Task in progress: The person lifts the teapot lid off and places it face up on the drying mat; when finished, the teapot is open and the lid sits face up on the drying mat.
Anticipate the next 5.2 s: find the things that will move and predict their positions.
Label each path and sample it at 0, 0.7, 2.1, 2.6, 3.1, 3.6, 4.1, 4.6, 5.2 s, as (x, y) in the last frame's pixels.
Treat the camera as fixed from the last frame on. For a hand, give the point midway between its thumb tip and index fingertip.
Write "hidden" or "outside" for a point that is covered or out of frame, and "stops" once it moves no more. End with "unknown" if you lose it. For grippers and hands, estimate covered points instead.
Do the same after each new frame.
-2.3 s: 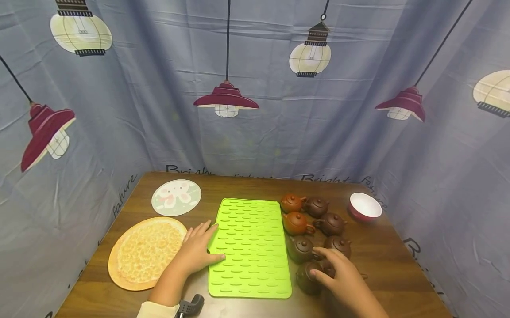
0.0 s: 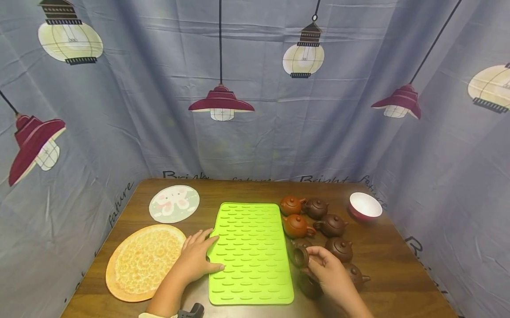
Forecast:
dark brown teapot lid: (300, 256) (265, 260) (229, 278) stops
right hand: (309, 257) (270, 260) (240, 282) (241, 281) (255, 267) (285, 256) (319, 254) (350, 258) (360, 268)

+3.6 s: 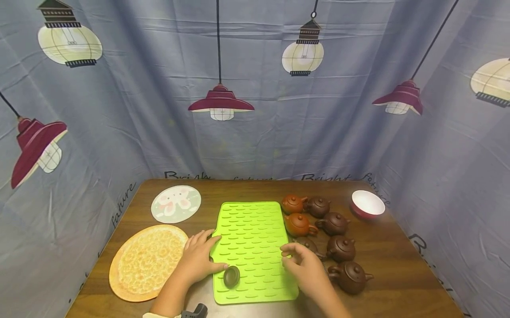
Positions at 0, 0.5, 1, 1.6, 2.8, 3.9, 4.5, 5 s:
dark brown teapot lid: (355, 272) hidden hidden (353, 273) (353, 270) (341, 262) (317, 260) (298, 260)
right hand: (287, 255) (321, 253) (352, 257) (362, 267) (364, 266) (345, 263) (321, 259) (301, 260)

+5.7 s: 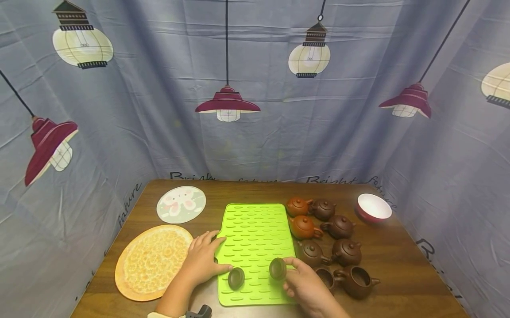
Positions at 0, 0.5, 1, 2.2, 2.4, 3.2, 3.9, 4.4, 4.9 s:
dark brown teapot lid: (278, 269) (272, 275) stops
right hand: (283, 271) (281, 276) (279, 276) (282, 274) (286, 271) (308, 246) (314, 246) (316, 250) (317, 249)

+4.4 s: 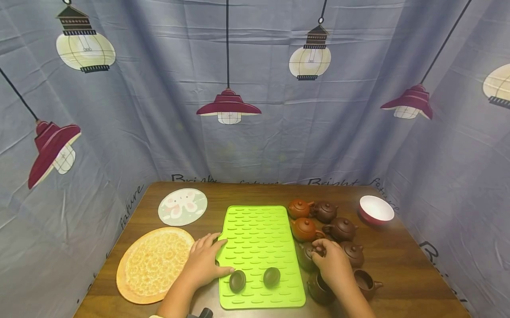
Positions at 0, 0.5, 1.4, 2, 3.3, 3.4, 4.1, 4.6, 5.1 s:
small dark brown teapot lid: (312, 252) (312, 251) (308, 243) (295, 241) (247, 246) (243, 246) (239, 256) stops
right hand: (318, 252) (318, 252) (317, 242) (302, 241) (255, 248) (251, 249) (244, 258) (246, 259) (250, 256)

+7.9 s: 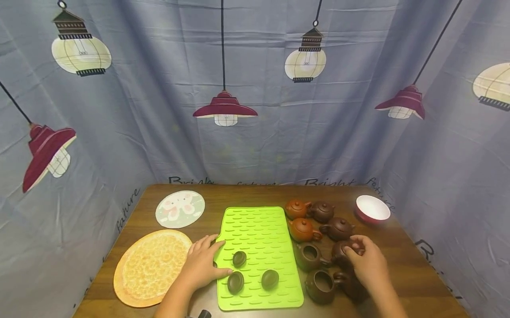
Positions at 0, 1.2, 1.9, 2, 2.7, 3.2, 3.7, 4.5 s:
small brown teapot lid: (347, 249) (347, 250) (349, 248) (349, 248) (350, 240) (342, 237) (328, 237) (303, 235)
right hand: (354, 244) (355, 248) (358, 243) (358, 242) (362, 240) (347, 237) (332, 237) (306, 236)

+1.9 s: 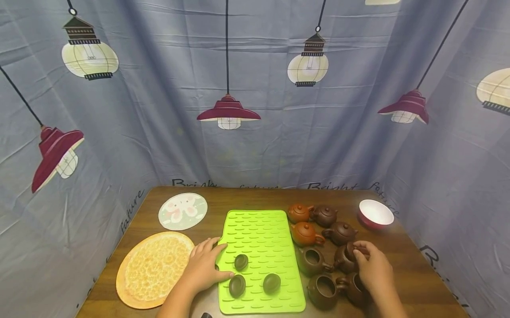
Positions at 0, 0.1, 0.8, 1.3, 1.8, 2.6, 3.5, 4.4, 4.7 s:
small brown teapot lid: (351, 252) (351, 252) (353, 244) (344, 241) (330, 240) (305, 238) (275, 248) (267, 258) (267, 258)
right hand: (361, 247) (360, 246) (365, 245) (349, 241) (335, 241) (308, 240) (279, 250) (275, 259) (275, 261)

